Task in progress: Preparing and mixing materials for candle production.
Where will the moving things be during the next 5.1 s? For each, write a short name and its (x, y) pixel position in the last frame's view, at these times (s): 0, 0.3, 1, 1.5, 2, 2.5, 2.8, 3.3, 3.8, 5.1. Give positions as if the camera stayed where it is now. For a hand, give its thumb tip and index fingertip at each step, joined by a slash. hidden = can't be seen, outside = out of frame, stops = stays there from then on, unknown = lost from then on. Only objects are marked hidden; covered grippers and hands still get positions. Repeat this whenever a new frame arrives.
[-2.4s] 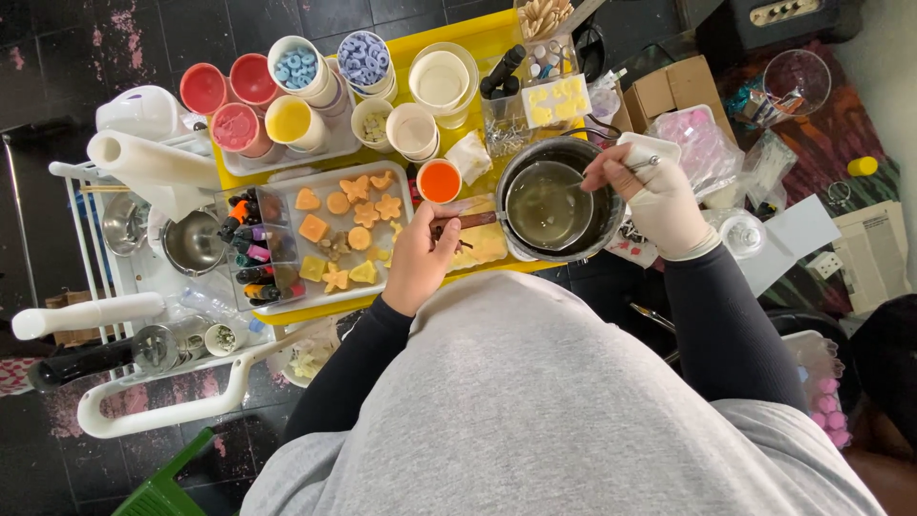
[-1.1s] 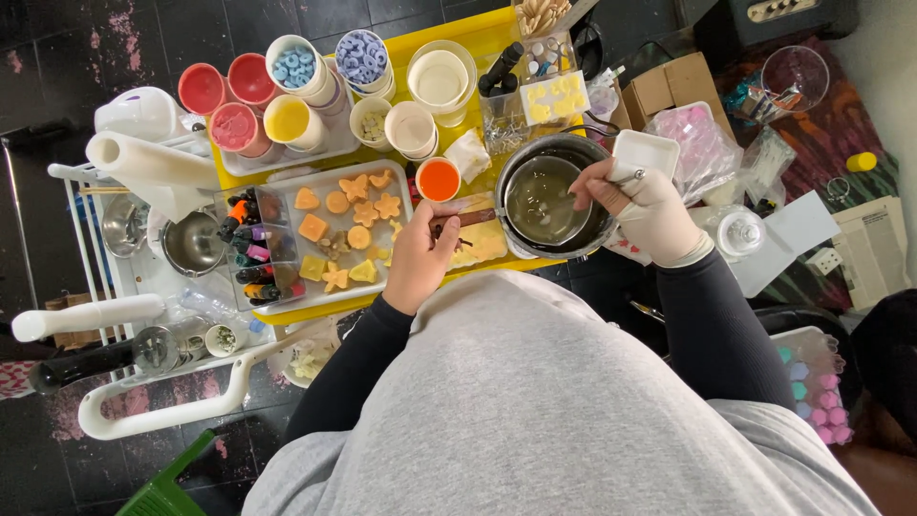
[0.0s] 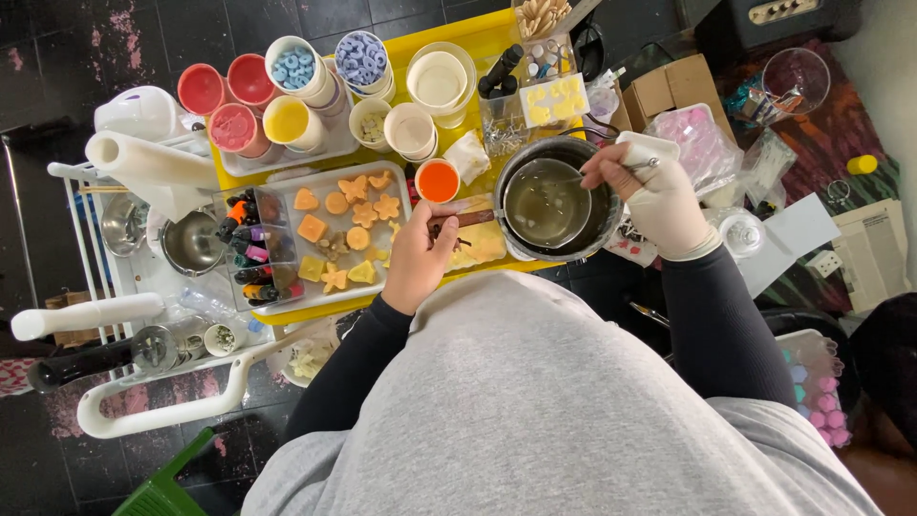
metal stirring spoon: (606, 173) (619, 172) (610, 175) (624, 177) (620, 164) (608, 167) (617, 170) (609, 171) (602, 188) (589, 190)
right hand: (605, 159)/(593, 166) (619, 149)/(605, 157) (602, 173)/(593, 181) (617, 160)/(605, 170) (631, 140)/(613, 146) (617, 148)/(602, 151) (616, 156)/(600, 164) (620, 150)/(602, 157) (606, 169)/(592, 180) (589, 181)/(579, 186)

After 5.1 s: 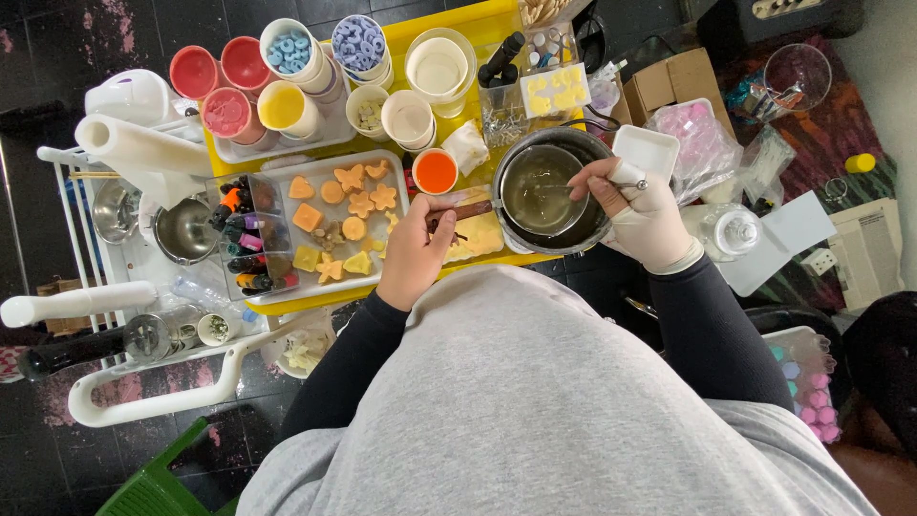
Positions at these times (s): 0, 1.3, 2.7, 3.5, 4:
metal stirring spoon: (592, 185) (616, 169) (609, 175) (607, 168) (616, 168)
right hand: (592, 176)/(581, 180) (608, 167)/(593, 176) (611, 157)/(597, 164) (607, 155)/(595, 164) (607, 162)/(594, 171)

